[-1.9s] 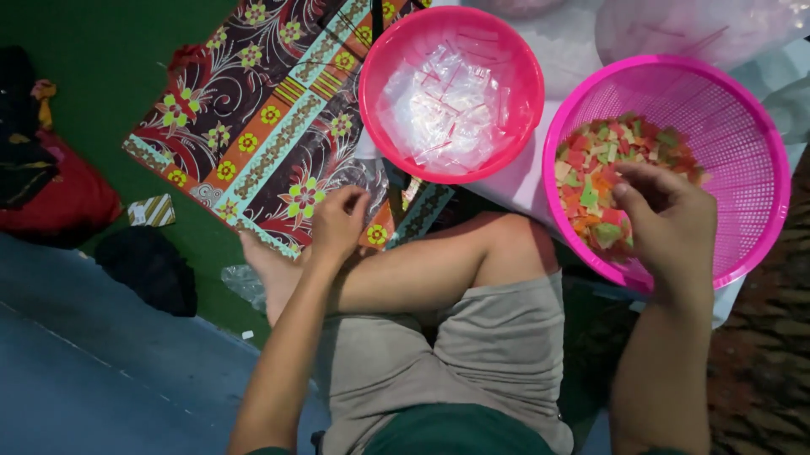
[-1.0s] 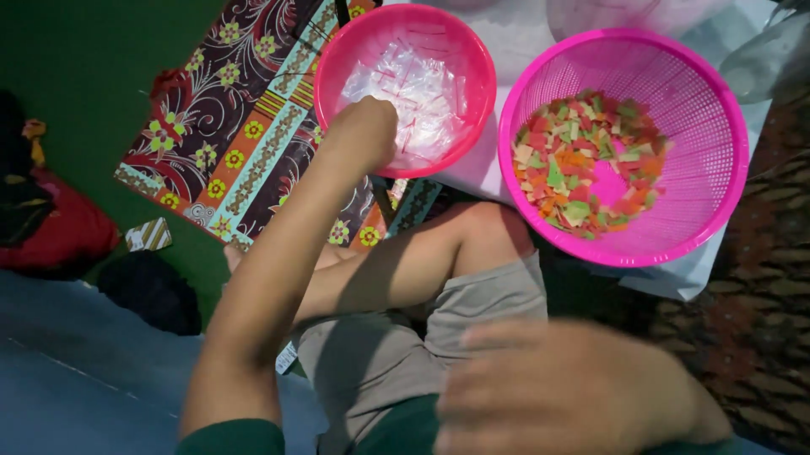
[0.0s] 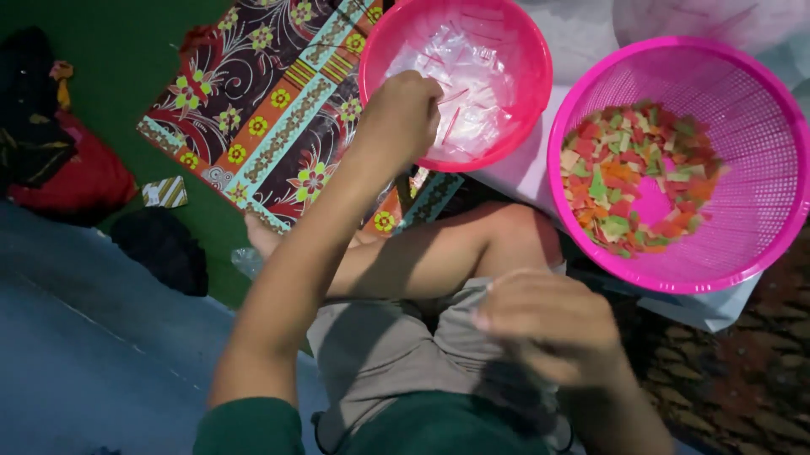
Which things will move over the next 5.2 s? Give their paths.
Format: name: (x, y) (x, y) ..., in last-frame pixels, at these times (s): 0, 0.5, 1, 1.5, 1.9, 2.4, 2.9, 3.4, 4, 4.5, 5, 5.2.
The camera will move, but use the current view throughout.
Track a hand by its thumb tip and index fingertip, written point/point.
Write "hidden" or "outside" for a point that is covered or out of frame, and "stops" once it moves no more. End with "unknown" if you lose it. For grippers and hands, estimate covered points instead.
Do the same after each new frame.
small clear zip bag: hidden (414, 265) (409, 267) (411, 272) (416, 283) (401, 260) (405, 259) (415, 248) (436, 232) (430, 244) stops
red cracker piece: hidden hidden hidden hidden hidden hidden hidden (620, 180) (483, 233) (460, 239) (437, 245) (438, 247)
left hand: (431, 107)/(434, 101) (404, 285)/(401, 274) (413, 286)/(409, 283) (415, 300)/(420, 276) (402, 300)/(415, 281) (393, 279)/(396, 263) (395, 271)/(399, 257) (409, 260)/(412, 244) (432, 250)/(431, 230) (435, 251)/(430, 234) (421, 256)/(432, 240) (422, 257)/(434, 242)
right hand: (498, 341)/(484, 327) (408, 300)/(416, 276) (421, 282)/(420, 274) (430, 288)/(426, 276) (532, 245)/(526, 222) (597, 234)/(605, 212) (620, 211)/(621, 200) (625, 192)/(632, 168) (488, 246)/(497, 221) (522, 216)/(524, 208) (598, 219)/(603, 202) (605, 206)/(607, 202)

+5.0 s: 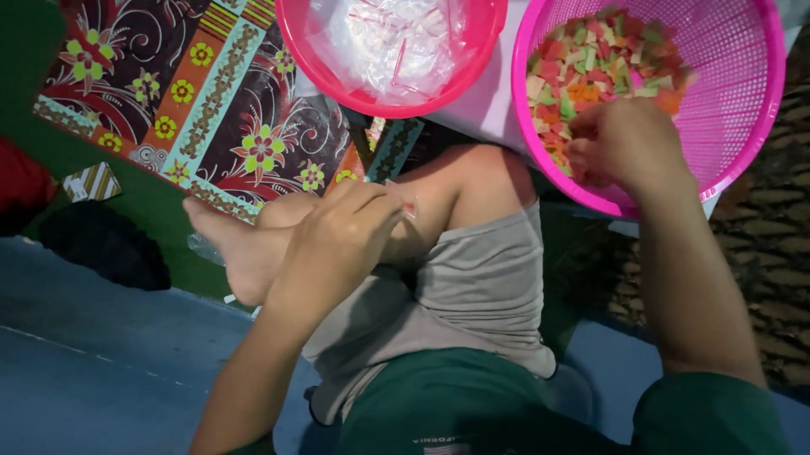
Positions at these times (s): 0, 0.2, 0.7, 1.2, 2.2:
small clear zip bag: (402, 203) (405, 204) (414, 195) (399, 193) (423, 209)
pale yellow cracker piece: hidden hidden (472, 190) (415, 185) hidden
left hand: (393, 223)/(402, 204) (394, 224)/(405, 206) (404, 222)/(416, 197) (395, 201)/(398, 205) (418, 213)/(417, 208)
right hand: (579, 149)/(583, 130) (586, 134)/(587, 130) (483, 203)/(475, 184) (422, 195)/(421, 175) (429, 208)/(430, 199)

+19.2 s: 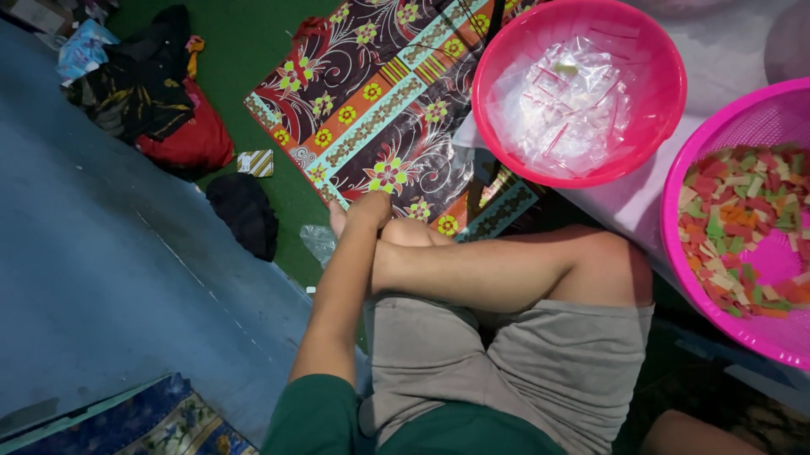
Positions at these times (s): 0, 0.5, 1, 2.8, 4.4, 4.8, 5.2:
small clear bag with green cracker: (566, 72) (566, 72) (566, 72) (581, 97) hidden hidden hidden
left hand: (387, 209)/(382, 209) (380, 211)/(379, 212) (388, 204)/(385, 207) (582, 104)/(582, 70) (462, 224)/(464, 194) (419, 224)/(416, 212) (425, 225)/(424, 216)

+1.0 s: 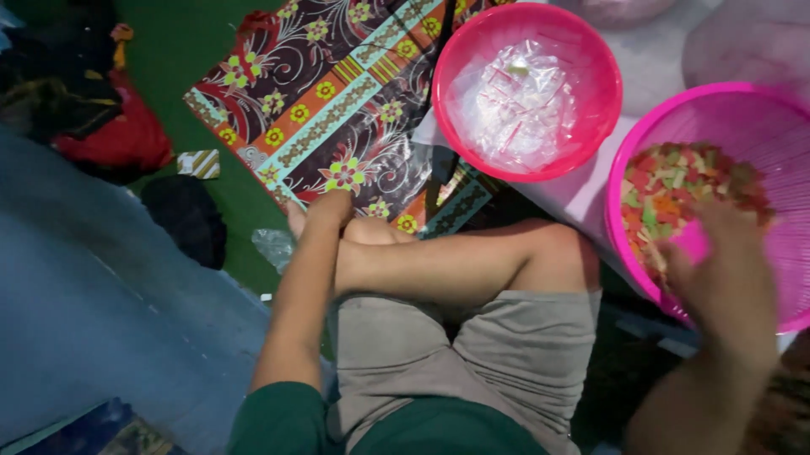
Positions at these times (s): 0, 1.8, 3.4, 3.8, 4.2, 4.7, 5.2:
small clear bag with green cracker: (518, 72) (527, 99) hidden hidden hidden hidden hidden
left hand: (347, 206)/(344, 210) (528, 105)/(526, 73) (422, 223)/(423, 193) (379, 226)/(376, 214) (386, 226)/(384, 217) stops
right hand: (675, 247)/(692, 214) (606, 446)/(603, 447) (696, 208)/outside (694, 27)/outside (544, 137)/(558, 102) (539, 156)/(550, 127) (503, 160)/(518, 143)

